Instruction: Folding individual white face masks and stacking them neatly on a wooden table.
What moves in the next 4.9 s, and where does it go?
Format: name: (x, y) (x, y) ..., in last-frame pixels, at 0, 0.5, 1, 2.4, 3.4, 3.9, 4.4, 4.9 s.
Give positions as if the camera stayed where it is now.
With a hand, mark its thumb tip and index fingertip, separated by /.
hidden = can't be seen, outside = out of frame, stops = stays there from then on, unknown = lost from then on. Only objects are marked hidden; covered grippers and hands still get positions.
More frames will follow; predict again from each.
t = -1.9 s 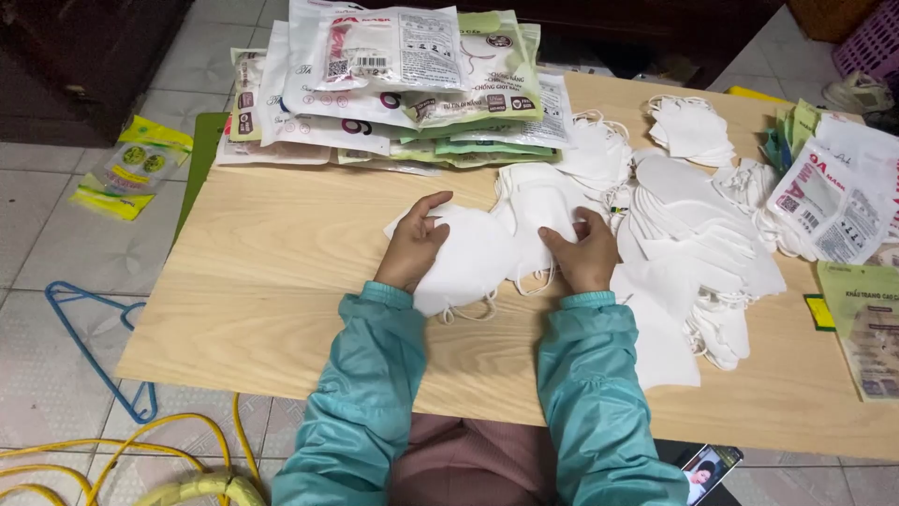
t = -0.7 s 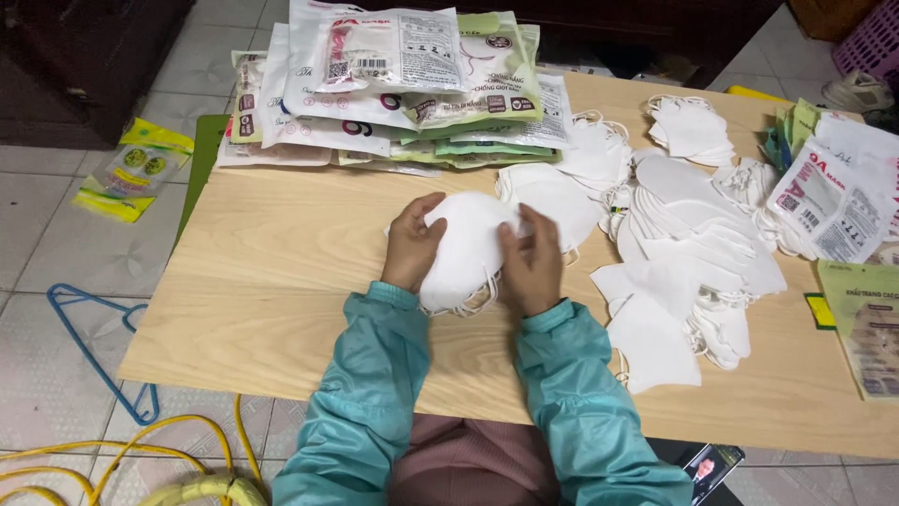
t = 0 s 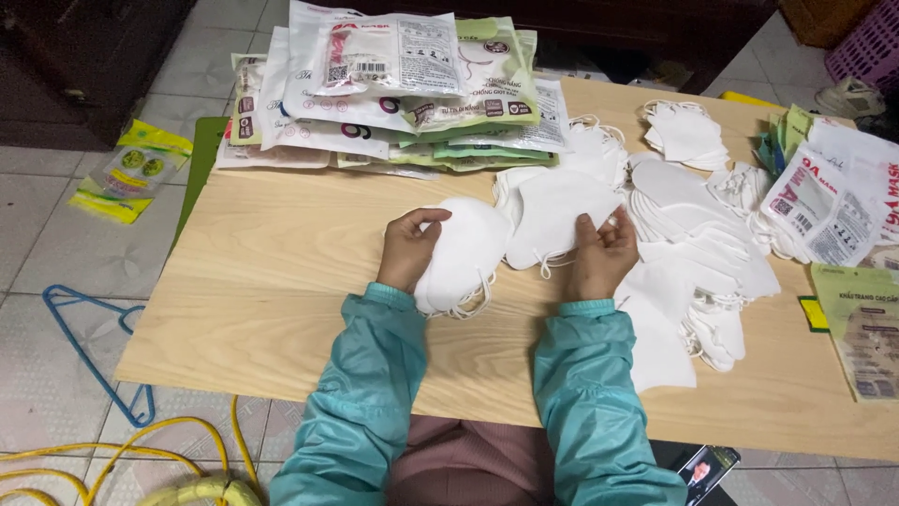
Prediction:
stack of white face masks: (461, 256) (455, 268) (458, 254) (456, 255) (451, 247) (454, 247) (455, 258) (486, 275)
white face mask: (559, 214) (480, 244) (461, 249) (459, 249) hidden hidden hidden hidden
white face mask: hidden (543, 202) (543, 202) (545, 206) (456, 244) (458, 244) hidden hidden
white face mask: hidden hidden hidden hidden (546, 202) (557, 198) (565, 184) (450, 225)
left hand: (438, 224)/(448, 212) (446, 210)/(447, 211) (433, 220)/(427, 193) (432, 223)/(433, 206) (429, 215)/(429, 186) (440, 226)/(444, 208) (433, 203)/(446, 219) (452, 210)/(443, 234)
right hand: (585, 218)/(617, 208) (504, 230)/(508, 216) (535, 234)/(558, 215) (559, 222)/(561, 215) (573, 217)/(620, 206) (586, 213)/(588, 210) (609, 213)/(603, 217) (499, 230)/(498, 227)

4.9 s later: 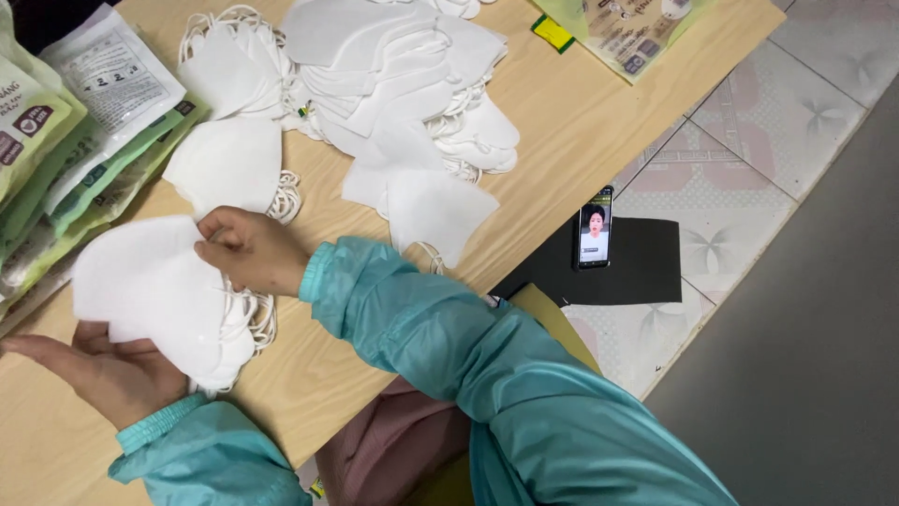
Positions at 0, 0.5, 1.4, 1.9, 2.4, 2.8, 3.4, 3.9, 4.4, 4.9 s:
stack of white face masks: (197, 323) (187, 300) (201, 298) (207, 305) (208, 299) (191, 297) (190, 318) (189, 307) (191, 293) (205, 290)
white face mask: (152, 287) (180, 295) (200, 294) hidden hidden hidden hidden hidden hidden hidden
white face mask: (228, 163) (228, 163) (238, 155) (200, 287) (206, 294) (188, 293) hidden hidden hidden hidden
white face mask: hidden hidden hidden (227, 165) (227, 165) (212, 162) (176, 178) (152, 280) (174, 282) (190, 283)
left hand: (13, 350)/(104, 337) (134, 299)/(96, 292) (137, 300)/(127, 285) (127, 290)/(135, 284) (136, 289)/(143, 285) (141, 291)/(110, 276) (66, 296)/(126, 288) (117, 287)/(113, 268) (123, 286)/(121, 283) (139, 288)/(124, 273)
right hand: (199, 247)/(202, 241) (247, 171)/(261, 139) (273, 134)/(275, 127) (217, 248)/(219, 242) (269, 162)/(294, 111) (261, 155)/(259, 149) (235, 163)/(245, 161) (202, 237)/(208, 237) (261, 179)/(269, 137) (269, 151)/(307, 129)

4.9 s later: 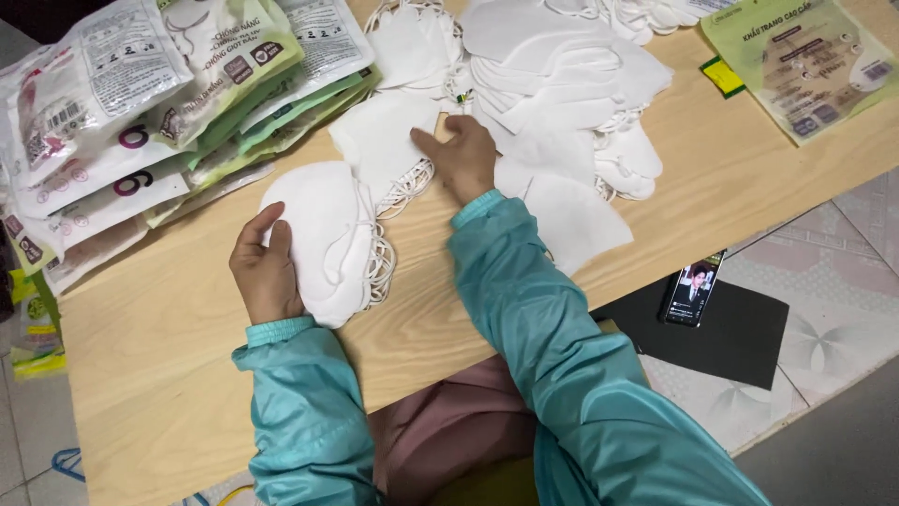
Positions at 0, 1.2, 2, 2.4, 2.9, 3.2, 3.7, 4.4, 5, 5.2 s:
stack of white face masks: (326, 242) (330, 269) (327, 244) (331, 245) (333, 245) (337, 268) (340, 260) (345, 254) (343, 265) (344, 256)
white face mask: (385, 141) (309, 210) (320, 237) (324, 240) (328, 240) hidden hidden hidden hidden hidden
white face mask: hidden (382, 134) (379, 142) (389, 147) (388, 119) (335, 191) (329, 203) (336, 214) hidden hidden
white face mask: hidden hidden hidden hidden hidden (382, 127) (382, 127) (382, 127) (353, 185) (339, 209)
left hand: (278, 224)/(271, 208) (201, 223)/(271, 219) (275, 222)/(272, 213) (276, 222)/(275, 209) (281, 222)/(281, 210) (279, 212)/(282, 204) (277, 214)/(284, 207) (283, 213)/(288, 218) (271, 210)/(289, 215) (285, 209)/(292, 216)
right hand: (414, 133)/(449, 122) (343, 198)/(344, 196) (405, 145)/(422, 123) (426, 127)/(445, 116) (428, 120)/(431, 114) (374, 173)/(377, 169) (364, 190)/(370, 187) (379, 162)/(376, 158) (405, 134)/(407, 131) (385, 153)/(387, 150)

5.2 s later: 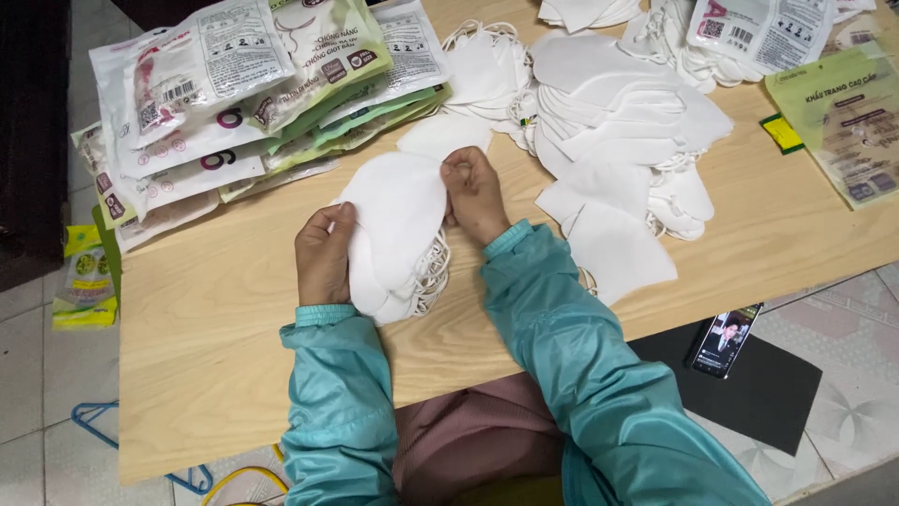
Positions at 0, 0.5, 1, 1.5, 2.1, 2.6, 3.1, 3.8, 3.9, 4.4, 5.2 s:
stack of white face masks: (392, 256) (380, 242) (382, 241) (389, 244) (392, 260) (385, 241) (387, 243) (393, 269) (393, 262) (390, 255) (391, 240)
white face mask: (398, 211) (368, 223) (371, 218) (382, 224) hidden hidden hidden hidden hidden hidden hidden
white face mask: (444, 135) (444, 135) (444, 135) (443, 156) (387, 200) (378, 222) (380, 225) hidden hidden hidden hidden
white face mask: hidden hidden hidden hidden (446, 144) (446, 144) (453, 140) (381, 192) (373, 202) hidden hidden
white face mask: hidden hidden hidden hidden hidden hidden hidden (452, 141) (452, 141) (413, 164) (381, 212)
left hand: (346, 205)/(350, 212) (325, 211)/(321, 218) (329, 215)/(326, 210) (347, 220)/(320, 188) (338, 196)/(351, 191) (342, 209)/(341, 209) (349, 221)/(331, 192) (327, 199)/(349, 191) (333, 201)/(348, 193) (341, 209)/(350, 208) (351, 212)/(317, 178)
right hand: (445, 165)/(447, 163) (437, 188)/(452, 152) (461, 179)/(466, 162) (468, 167)/(474, 149) (425, 184)/(429, 165) (460, 174)/(491, 139) (484, 144)/(490, 137) (425, 179)/(427, 179) (418, 186)/(423, 187) (453, 158)/(454, 156) (457, 179)/(486, 138)

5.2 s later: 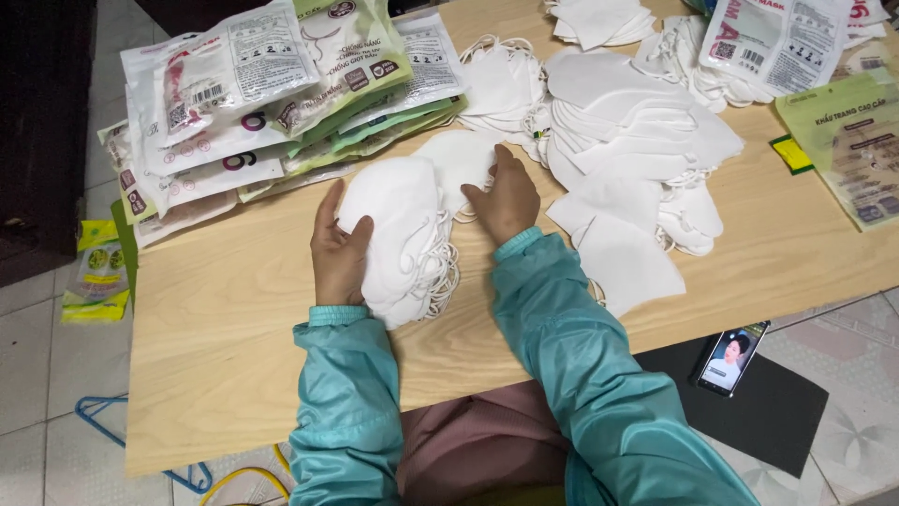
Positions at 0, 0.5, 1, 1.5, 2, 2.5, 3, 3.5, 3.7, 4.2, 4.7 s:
stack of white face masks: (402, 246) (399, 244) (403, 266) (406, 251) (400, 258) (404, 250) (394, 240) (395, 240) (394, 245) (370, 237) (285, 232)
white face mask: (457, 160) (471, 157) (414, 188) (413, 216) hidden hidden hidden hidden hidden hidden hidden
white face mask: hidden hidden (465, 148) (465, 148) (431, 180) (402, 222) (378, 209) (387, 218) (383, 220) hidden hidden
white face mask: hidden hidden hidden hidden hidden (457, 161) (457, 161) (471, 127) (443, 155) (354, 200) hidden
left hand: (364, 217)/(332, 182) (365, 221)/(365, 205) (356, 207)/(367, 204) (364, 214)/(370, 213) (351, 210)/(364, 212) (359, 212)/(367, 216) (346, 210)/(333, 193) (353, 217)/(346, 205) (356, 213)/(349, 198) (313, 203)/(319, 202) (286, 224)/(285, 216)
right hand: (468, 188)/(499, 149) (512, 144)/(515, 134) (454, 176)/(457, 167) (446, 181)/(454, 180) (489, 155)/(485, 160) (444, 188)/(447, 192) (469, 185)/(497, 151) (505, 139)/(513, 123) (475, 157)/(477, 144) (403, 210)/(412, 180) (391, 282)/(384, 245)

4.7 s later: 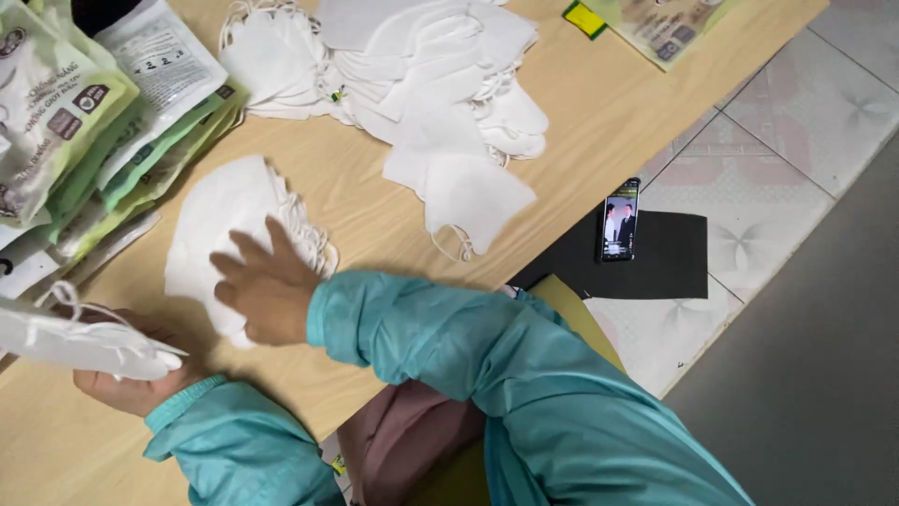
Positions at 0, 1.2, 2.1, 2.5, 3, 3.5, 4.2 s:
stack of white face masks: (91, 342) (232, 268) (237, 284) (239, 281) (227, 265) stops
white face mask: hidden (278, 133) (226, 201) (228, 201) (213, 257) (229, 259) hidden
white face mask: hidden hidden (290, 149) (290, 149) (290, 149) (284, 139) (206, 253)
left hand: (87, 332)/(78, 325) (205, 276)/(187, 258) (203, 271)/(189, 260) (201, 276)/(188, 267) (194, 269)/(187, 262) (196, 272)/(178, 254) (196, 266)/(185, 257)
right hand: (253, 331)/(226, 296) (306, 171)/(302, 170) (270, 245)/(259, 229) (281, 243)/(261, 228) (233, 323)/(219, 295) (317, 178)/(310, 173) (227, 314)/(223, 289)

